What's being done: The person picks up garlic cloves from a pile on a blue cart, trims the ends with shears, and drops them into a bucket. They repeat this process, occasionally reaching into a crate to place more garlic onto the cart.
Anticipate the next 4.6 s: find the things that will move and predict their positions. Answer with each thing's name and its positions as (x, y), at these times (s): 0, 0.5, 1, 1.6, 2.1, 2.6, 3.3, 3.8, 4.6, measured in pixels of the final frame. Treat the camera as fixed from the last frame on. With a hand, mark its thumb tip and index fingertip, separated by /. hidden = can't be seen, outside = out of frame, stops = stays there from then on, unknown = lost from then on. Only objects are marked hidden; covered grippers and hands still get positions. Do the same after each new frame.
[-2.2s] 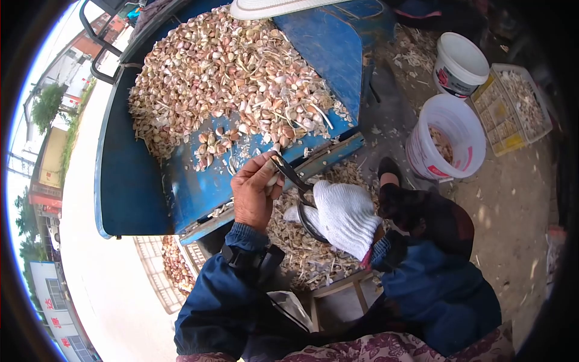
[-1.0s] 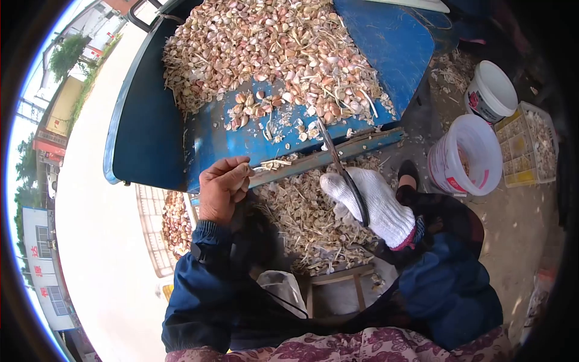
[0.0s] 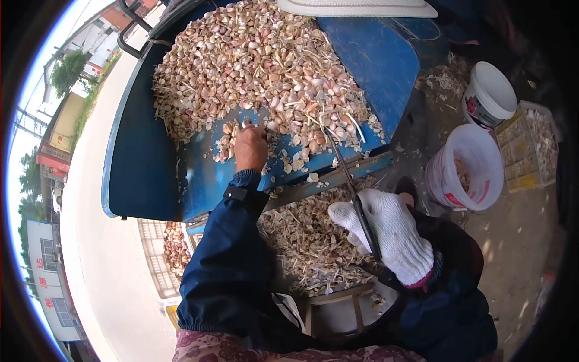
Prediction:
black metal shears: (353, 192) (350, 195) (334, 203) (327, 224) (334, 221) (337, 216) (355, 200) (343, 205) (323, 216)
garlic clove: hidden hidden (293, 166) (308, 211) hidden hidden hidden hidden hidden
left hand: (263, 135)/(264, 133) (281, 149)/(283, 143) (284, 165)/(281, 162) (305, 216)/(307, 209) (259, 126)/(258, 128) (256, 136)/(262, 134) (272, 126)/(279, 118) (274, 145)/(278, 140) (289, 190)/(293, 183)
right hand: (334, 213)/(342, 223) (330, 212)/(351, 225) (318, 232)/(357, 224) (315, 235)/(333, 258) (321, 228)/(327, 250) (322, 225)/(328, 253) (341, 212)/(340, 228) (328, 223)/(343, 235) (311, 246)/(343, 227)

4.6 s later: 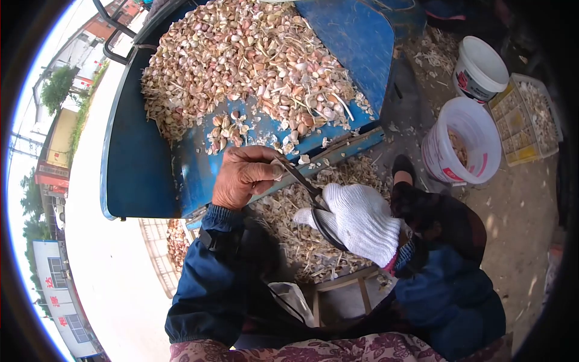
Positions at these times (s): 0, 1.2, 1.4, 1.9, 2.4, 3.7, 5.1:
black metal shears: (313, 194) (329, 185) (319, 193) (299, 201) (307, 190) (295, 200) (322, 193)
left hand: (277, 170)/(280, 163) (243, 144)/(245, 139) (244, 150)/(245, 148) (266, 169)/(264, 164) (203, 204)/(200, 201) (252, 167)/(256, 161) (238, 112)/(236, 114)
right hand: (303, 225)/(335, 204) (314, 192)/(322, 217) (300, 209)/(321, 223) (286, 226)/(321, 218) (291, 206)/(308, 223) (286, 230)/(321, 218) (306, 208)/(314, 223)

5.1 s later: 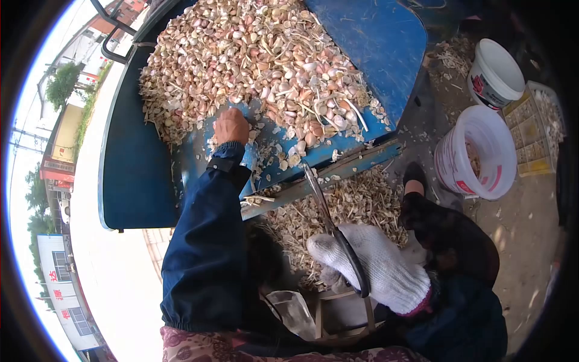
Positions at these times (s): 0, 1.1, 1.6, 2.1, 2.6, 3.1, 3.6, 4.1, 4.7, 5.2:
black metal shears: (331, 226) (317, 245) (327, 223) (322, 233) (306, 230) (298, 247) (308, 233) (310, 252) (332, 234) (339, 226)
garlic clove: hidden hidden hidden hidden (239, 191) (235, 202) (245, 204) (256, 208) hidden hidden
left hand: (240, 116)/(238, 118) (288, 230)/(291, 216) (223, 148)/(225, 148) (236, 161)/(234, 157) (256, 198)/(250, 186) (251, 208)/(246, 193) (264, 217)/(258, 197) (269, 221)/(269, 199) (227, 155)/(229, 154) (237, 136)/(235, 133)
right hand: (311, 246)/(320, 258) (301, 265)/(330, 260) (310, 233)/(327, 264) (302, 249)/(322, 262) (292, 258)/(329, 249) (285, 277)/(327, 266) (300, 267)/(343, 246) (294, 268)/(318, 282) (323, 235)/(329, 268) (320, 245)/(333, 256)

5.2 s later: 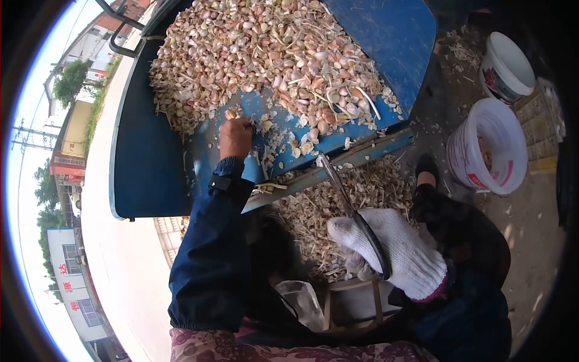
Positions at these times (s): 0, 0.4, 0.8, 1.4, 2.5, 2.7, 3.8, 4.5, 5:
black metal shears: (351, 212) (354, 209) (357, 201) (355, 205) (311, 220) (314, 227) (319, 207) (299, 210) (292, 216)
garlic clove: hidden hidden hidden hidden hidden hidden hidden (236, 172) (253, 195)
left hand: (249, 124)/(247, 121) (227, 143)/(227, 143) (235, 118)/(238, 113) (243, 118)/(244, 110) (271, 210)/(266, 195) (272, 217)/(266, 201) (214, 145)/(220, 140) (234, 172)/(234, 164) (258, 198)/(253, 189)
right hand: (332, 231)/(345, 243) (336, 228)/(337, 240) (335, 219)/(346, 246) (331, 226)/(345, 236) (307, 257)/(347, 228) (306, 261)/(345, 236) (298, 231)/(336, 230) (286, 237)/(327, 224) (286, 246)/(323, 223)

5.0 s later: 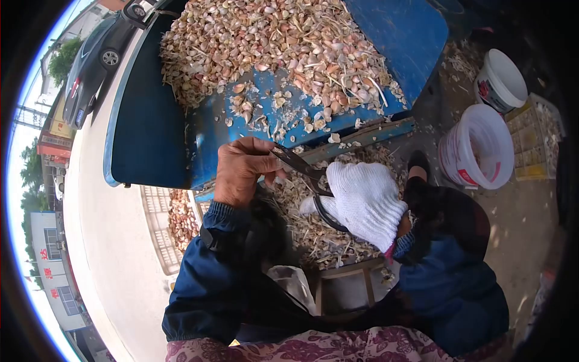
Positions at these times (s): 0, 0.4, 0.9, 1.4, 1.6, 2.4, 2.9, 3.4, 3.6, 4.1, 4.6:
black metal shears: (314, 177) (328, 179) (320, 180) (326, 185) (328, 191) (325, 188) (342, 182) (349, 175) (349, 172) (334, 171) (325, 177)
garlic clove: (274, 157) (282, 160) (282, 159) (286, 164) (294, 168) (290, 172) (295, 176) hidden hidden hidden hidden
garlic clove: hidden hidden hidden hidden hidden hidden hidden hidden hidden (267, 140) (288, 153)
left hand: (279, 159)/(274, 151) (286, 164)/(281, 157) (288, 164)/(282, 152) (292, 173)/(283, 157) (300, 180)/(294, 165) (295, 182)/(286, 165) (298, 184)/(295, 174) (245, 114)/(239, 114) (256, 113)/(246, 111) (266, 141)/(264, 134) (292, 161)/(287, 145)
right hand: (307, 207)/(342, 187) (312, 194)/(324, 208) (310, 217)/(348, 194) (315, 212)/(351, 194) (303, 206)/(327, 203) (316, 222)/(351, 194) (319, 199)/(355, 199) (331, 195)/(358, 197) (339, 197)/(368, 191) (320, 202)/(354, 193) (316, 208)/(352, 194)

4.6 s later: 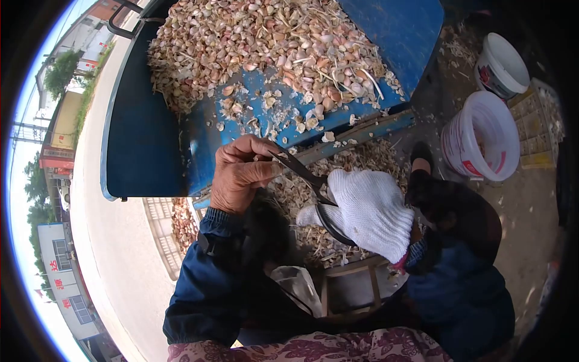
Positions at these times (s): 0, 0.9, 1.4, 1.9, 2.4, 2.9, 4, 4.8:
black metal shears: (315, 183) (335, 180) (343, 176) (334, 180) (351, 146) (336, 174) (346, 155) (353, 147)
pale garlic clove: hidden hidden hidden (261, 136) (317, 176) (278, 162) (234, 196) hidden
left hand: (279, 169)/(272, 152) (246, 153)/(249, 144) (237, 110)/(244, 103) (265, 143)/(261, 132) (322, 194)/(319, 167) (281, 174)/(277, 152) (232, 202)/(236, 186) (152, 224)/(154, 213)
right hand: (306, 217)/(346, 199) (318, 192)/(336, 219) (322, 194)/(333, 202) (314, 202)/(349, 199) (338, 161)/(321, 177) (309, 223)/(354, 194) (330, 169)/(340, 186) (336, 165)/(346, 181)

